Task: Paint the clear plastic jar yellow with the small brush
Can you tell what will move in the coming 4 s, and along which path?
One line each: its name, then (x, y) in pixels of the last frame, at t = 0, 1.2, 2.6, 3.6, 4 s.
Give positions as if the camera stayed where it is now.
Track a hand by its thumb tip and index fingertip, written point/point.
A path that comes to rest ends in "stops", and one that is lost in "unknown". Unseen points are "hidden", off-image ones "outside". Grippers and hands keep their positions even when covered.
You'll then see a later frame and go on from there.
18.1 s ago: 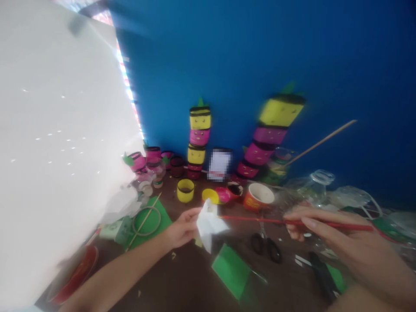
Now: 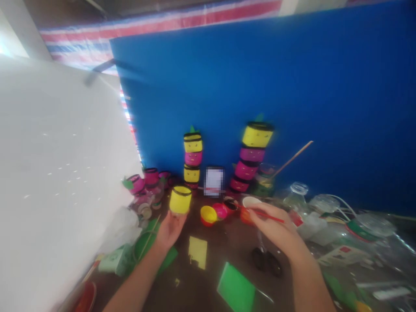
yellow painted plastic jar with black rim: (180, 200) (182, 201) (181, 179) (184, 179) (186, 179)
left hand: (172, 209)/(176, 199) (172, 210)/(177, 201) (178, 195)/(183, 188) (179, 197)/(183, 192) (181, 197)/(184, 192)
right hand: (252, 210)/(246, 209) (250, 211)/(245, 213) (267, 205)/(269, 208) (267, 205)/(271, 206) (262, 208)/(265, 210)

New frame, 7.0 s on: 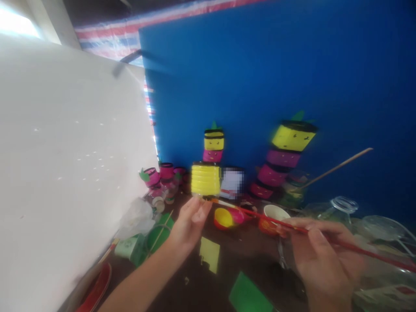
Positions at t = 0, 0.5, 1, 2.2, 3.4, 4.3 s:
red-handled paintbrush: (292, 227) (297, 228) (299, 228) (304, 216) (293, 223) (295, 228)
yellow painted plastic jar with black rim: (205, 180) (207, 181) (208, 183) (204, 198) (202, 192) (200, 192)
left hand: (198, 197)/(201, 194) (197, 197)/(201, 191) (197, 198)/(202, 188) (191, 202)/(205, 199) (190, 200)/(201, 198) (188, 201)/(201, 196)
right hand: (305, 227)/(310, 229) (311, 227)/(315, 230) (310, 226)/(312, 229) (288, 209)/(287, 213) (298, 221)/(300, 221) (278, 221)/(275, 220)

